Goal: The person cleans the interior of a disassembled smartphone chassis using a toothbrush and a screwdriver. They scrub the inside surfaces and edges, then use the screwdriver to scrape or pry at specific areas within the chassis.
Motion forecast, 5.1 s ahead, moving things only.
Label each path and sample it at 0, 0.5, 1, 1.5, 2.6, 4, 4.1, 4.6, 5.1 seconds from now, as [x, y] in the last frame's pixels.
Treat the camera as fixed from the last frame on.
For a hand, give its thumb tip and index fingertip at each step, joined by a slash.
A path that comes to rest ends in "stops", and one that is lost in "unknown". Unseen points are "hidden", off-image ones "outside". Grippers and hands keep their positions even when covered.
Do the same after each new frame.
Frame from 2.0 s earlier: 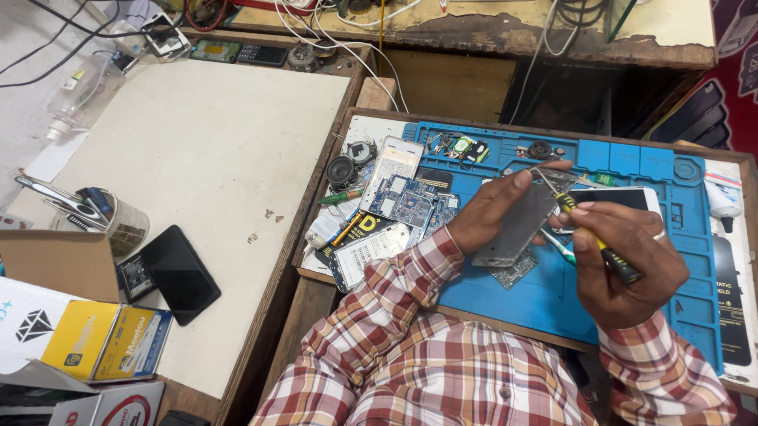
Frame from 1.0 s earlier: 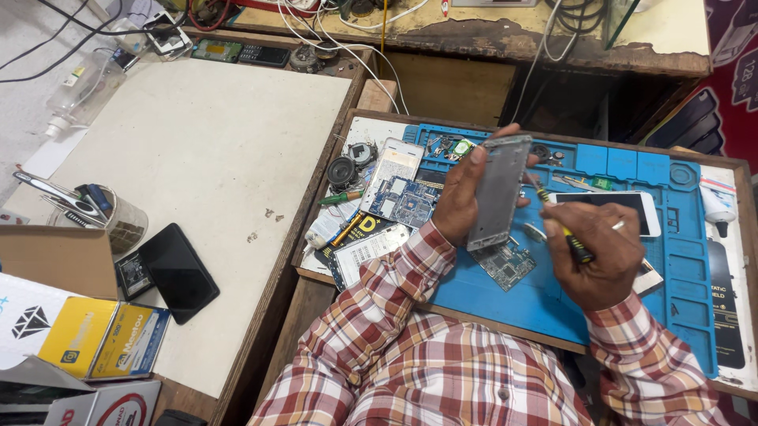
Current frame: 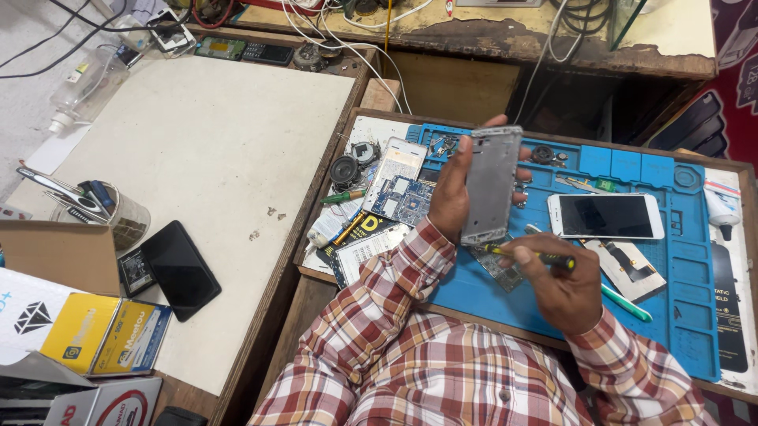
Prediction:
gray smartphone chassis: [490, 186] [517, 215] [523, 223] [506, 176] [490, 188] [512, 231] [507, 222] [506, 210] [483, 183]
yellow and black screwdriver: [533, 257] [555, 244] [610, 221] [690, 206] [579, 231] [587, 246] [583, 238] [572, 230] [530, 246]
green and white toothbrush: [608, 291] [608, 291] [608, 291] [608, 291] [547, 225] [573, 203] [572, 202] [563, 205] [522, 222]
left hand: [459, 137]/[505, 118] [505, 160]/[554, 162] [516, 167]/[567, 172] [522, 189]/[512, 131] [459, 134]/[505, 121] [522, 177]/[565, 182] [514, 173]/[555, 166] [501, 160]/[537, 148] [448, 133]/[494, 114]
right hand: [520, 251]/[507, 252] [561, 239]/[540, 242] [621, 223]/[596, 215] [708, 213]/[684, 208] [555, 234]/[554, 219] [572, 217]/[581, 194] [571, 212]/[579, 195] [558, 214]/[566, 199] [529, 247]/[526, 222]

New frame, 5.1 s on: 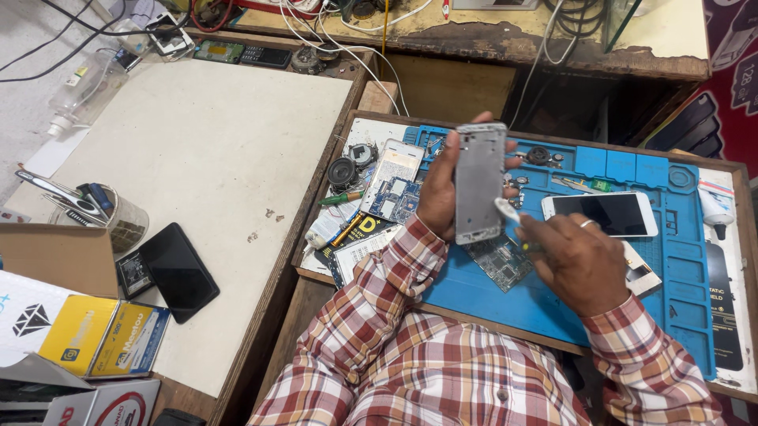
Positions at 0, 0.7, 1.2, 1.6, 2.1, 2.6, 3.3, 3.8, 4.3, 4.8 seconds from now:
gray smartphone chassis: [480, 183] [468, 176] [467, 178] [495, 204] [478, 190] [470, 186] [494, 218] stops
yellow and black screwdriver: [527, 246] [508, 268] [542, 257] [572, 239] [528, 251] [532, 246] [547, 251] [550, 247] stops
green and white toothbrush: [518, 222] [486, 251] [507, 241] [539, 217] [507, 244] [506, 223] [532, 210] [536, 205] stops
left hand: [444, 134]/[489, 115] [424, 136]/[462, 110] [422, 135]/[458, 110] [480, 146]/[526, 143] [448, 139]/[493, 123] [429, 135]/[478, 115] [494, 158]/[539, 157] [493, 157]/[536, 155] [494, 160]/[539, 157] [490, 155]/[536, 153]
right hand: [526, 247]/[523, 222] [487, 267]/[489, 249] [506, 254]/[505, 235] [531, 223]/[541, 201] [499, 245]/[501, 205] [507, 244]/[507, 198] [526, 232]/[532, 196] [532, 226]/[537, 189] stops

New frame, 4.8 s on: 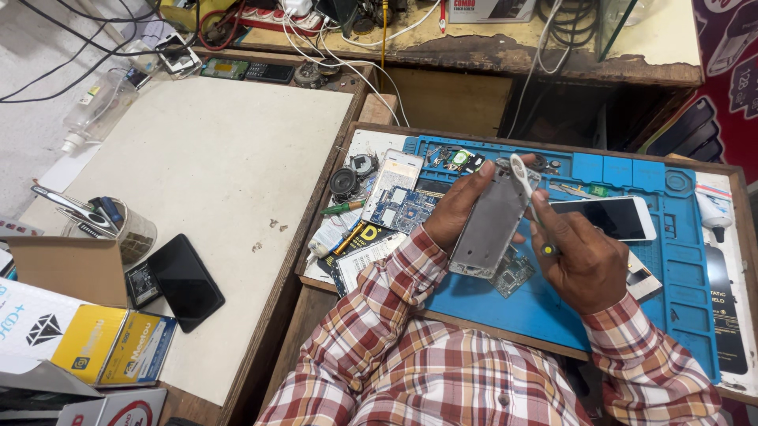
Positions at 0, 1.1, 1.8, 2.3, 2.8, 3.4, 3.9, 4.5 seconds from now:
gray smartphone chassis: [493, 221] [487, 205] [480, 198] [453, 179] [462, 188] [424, 173] [430, 172] [479, 175]
yellow and black screwdriver: [547, 248] [546, 236] [538, 242] [541, 270] [533, 277] [524, 274] [531, 268] [567, 256]
green and white toothbrush: [534, 208] [538, 198] [524, 209] [511, 255] [486, 268] [485, 261] [500, 274] [524, 263]
left hand: [486, 162]/[531, 159] [470, 152]/[510, 140] [455, 145]/[497, 132] [419, 136]/[455, 115] [427, 141]/[464, 122] [369, 157]/[396, 120] [390, 166]/[412, 123] [462, 176]/[489, 143]
right hand: [531, 231]/[536, 194] [539, 229]/[540, 186] [528, 238]/[526, 198] [516, 275]/[500, 238] [503, 286]/[479, 257] [495, 278]/[475, 244] [496, 273]/[473, 250] [527, 258]/[504, 227]

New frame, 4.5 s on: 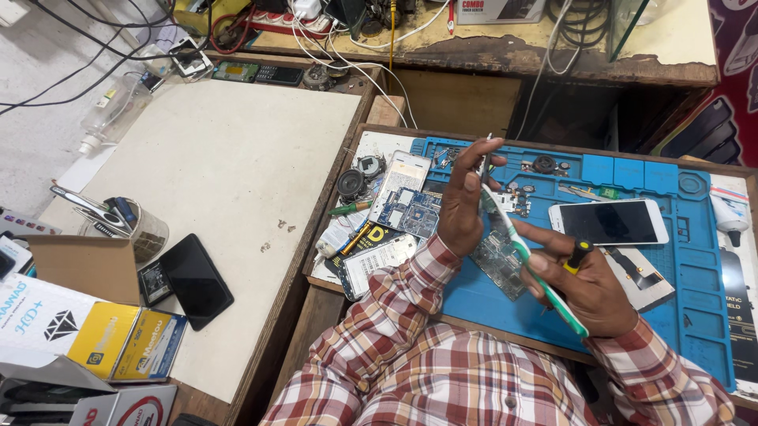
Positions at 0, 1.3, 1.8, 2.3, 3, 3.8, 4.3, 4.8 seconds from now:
gray smartphone chassis: [486, 178] [529, 237] [513, 212] [511, 221] [503, 205] [464, 174] [455, 171] [463, 177]
yellow and black screwdriver: [576, 258] [599, 241] [597, 246] [560, 247] [572, 233] [535, 264] [523, 285] [525, 276]
green and white toothbrush: [532, 265] [558, 231] [567, 200] [542, 208] [567, 198] [523, 236] [496, 266] [487, 255]
left hand: [469, 178]/[496, 145] [548, 204]/[541, 185] [491, 172]/[523, 146] [496, 168]/[538, 154] [488, 165]/[520, 139] [429, 137]/[459, 110] [414, 146]/[433, 113] [396, 167]/[445, 117]
right hand: [535, 260]/[511, 229] [567, 228]/[556, 193] [559, 225]/[579, 181] [547, 238]/[546, 194] [575, 228]/[570, 181] [539, 267]/[525, 221] [505, 288]/[489, 251] [494, 271]/[482, 245]

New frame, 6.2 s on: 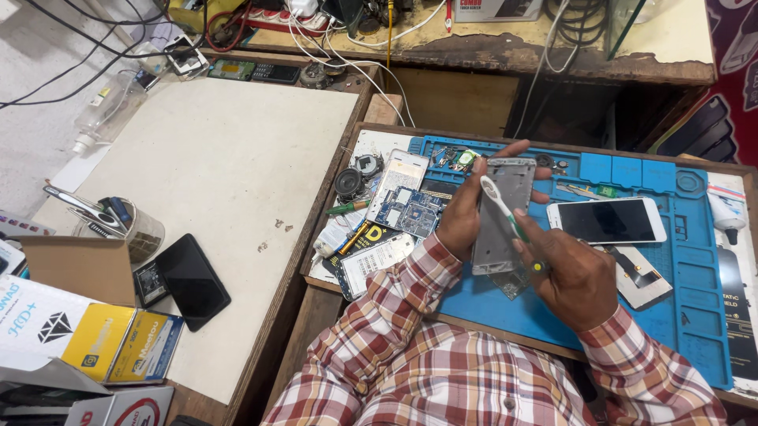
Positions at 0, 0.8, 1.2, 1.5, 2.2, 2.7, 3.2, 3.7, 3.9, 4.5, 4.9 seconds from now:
gray smartphone chassis: [502, 215] [502, 219] [500, 217] [494, 211] [455, 179] [444, 174] [447, 177] [451, 184] [466, 192] [506, 222] [494, 210]
yellow and black screwdriver: [538, 267] [556, 253] [559, 246] [564, 241] [544, 269] [574, 264] [544, 277] [517, 285] [516, 281] [539, 249] [554, 240]
green and white toothbrush: [515, 227] [535, 205] [539, 201] [549, 199] [521, 250] [530, 248] [507, 259] [483, 264] [484, 255] [528, 205] [546, 201]
left hand: [474, 159]/[525, 144] [477, 158]/[534, 151] [474, 158]/[527, 145] [468, 154]/[514, 138] [411, 138]/[448, 111] [390, 138]/[427, 105] [396, 142]/[432, 110] [395, 145]/[441, 121] [399, 156]/[460, 128] [482, 163]/[535, 155] [464, 154]/[510, 138]
right hand: [515, 247]/[516, 211] [542, 234]/[542, 196] [550, 232]/[547, 192] [558, 231]/[553, 189] [545, 280]/[524, 237] [540, 263]/[521, 232] [515, 278]/[504, 247] [491, 284]/[479, 255] [493, 277]/[482, 245] [541, 232]/[537, 192] [550, 230]/[549, 189]

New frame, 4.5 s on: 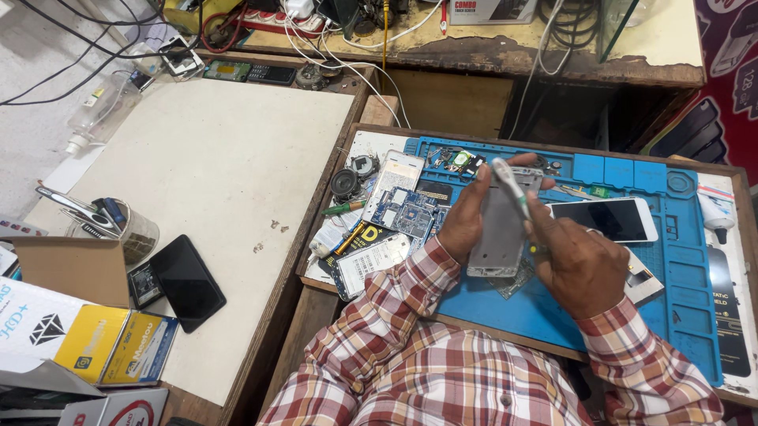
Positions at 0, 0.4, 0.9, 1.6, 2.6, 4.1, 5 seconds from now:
gray smartphone chassis: [501, 222] [490, 211] [478, 199] [447, 182] [483, 205] [489, 210] [499, 222]
yellow and black screwdriver: [534, 250] [549, 241] [536, 254] [526, 284] [512, 272] [539, 249] [534, 251]
green and white toothbrush: [522, 206] [541, 201] [523, 216] [498, 264] [491, 239] [530, 216] [517, 210]
left hand: [477, 164]/[530, 156] [459, 155]/[505, 139] [441, 148]/[485, 132] [403, 146]/[436, 119] [430, 171]/[489, 142] [452, 156]/[497, 147] [475, 159]/[521, 143]
right hand: [536, 232]/[531, 192] [545, 231]/[543, 190] [540, 255]/[528, 210] [510, 286]/[493, 248] [516, 269]/[492, 221] [540, 245]/[533, 203] [529, 235]/[524, 199]

